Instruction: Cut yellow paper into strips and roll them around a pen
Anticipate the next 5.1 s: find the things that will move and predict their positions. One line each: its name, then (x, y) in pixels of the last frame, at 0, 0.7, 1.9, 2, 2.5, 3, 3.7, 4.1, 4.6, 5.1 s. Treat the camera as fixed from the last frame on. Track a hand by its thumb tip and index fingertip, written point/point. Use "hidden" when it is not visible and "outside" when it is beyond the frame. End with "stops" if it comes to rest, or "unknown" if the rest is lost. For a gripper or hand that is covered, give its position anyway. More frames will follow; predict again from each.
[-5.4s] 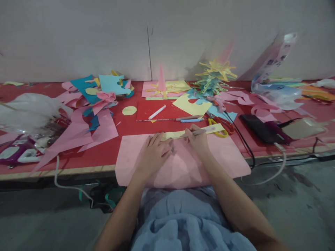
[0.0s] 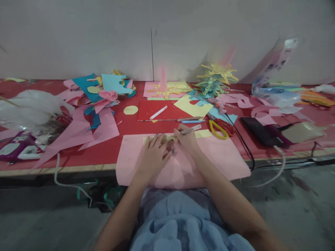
white pen: (189, 130) (190, 130) (194, 127) (194, 126) (192, 129) stops

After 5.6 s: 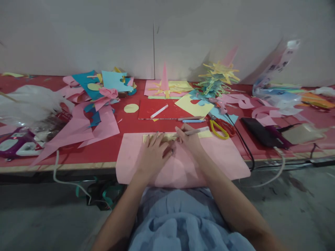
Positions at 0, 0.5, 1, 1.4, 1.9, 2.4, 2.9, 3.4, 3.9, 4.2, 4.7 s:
right hand: (177, 127)/(183, 135) (176, 129)/(182, 135) (176, 130)/(183, 136) (177, 129)/(183, 135) (177, 130)/(183, 136) (181, 131)/(186, 135) (181, 130)/(186, 135) (183, 130)/(187, 134) (183, 130)/(187, 135) (184, 131)/(188, 136) (176, 130)/(182, 137)

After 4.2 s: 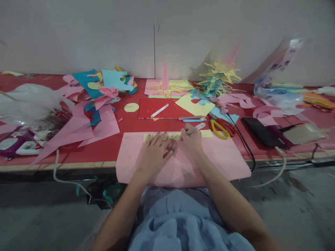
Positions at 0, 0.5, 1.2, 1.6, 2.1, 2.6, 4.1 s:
right hand: (184, 130)/(189, 135) (176, 130)/(183, 136) (177, 132)/(183, 137) (179, 131)/(184, 136) (179, 131)/(186, 136) (180, 132)/(186, 136) (184, 132)/(190, 136)

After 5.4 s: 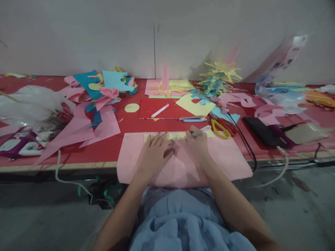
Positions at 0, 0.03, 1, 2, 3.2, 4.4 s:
white pen: (200, 132) (201, 132) hidden (208, 122) (200, 127) (201, 125)
left hand: (171, 151)/(171, 144) (171, 151)/(171, 144) (199, 159)/(190, 142) (177, 138)/(177, 131) (176, 138)/(177, 133) (177, 138)/(178, 134)

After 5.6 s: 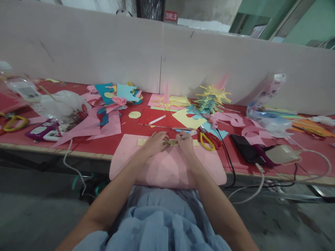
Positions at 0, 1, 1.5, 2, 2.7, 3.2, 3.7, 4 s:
white pen: (188, 135) (188, 135) (189, 135) (201, 139) (188, 136) stops
left hand: (167, 144)/(168, 140) (167, 144)/(169, 141) (167, 144)/(168, 141) (163, 134)/(165, 134) (163, 143)/(168, 141) stops
right hand: (178, 135)/(181, 139) (179, 135)/(182, 139) (179, 135)/(182, 139) (192, 132)/(191, 138) (175, 135)/(179, 140) (176, 136)/(179, 141) stops

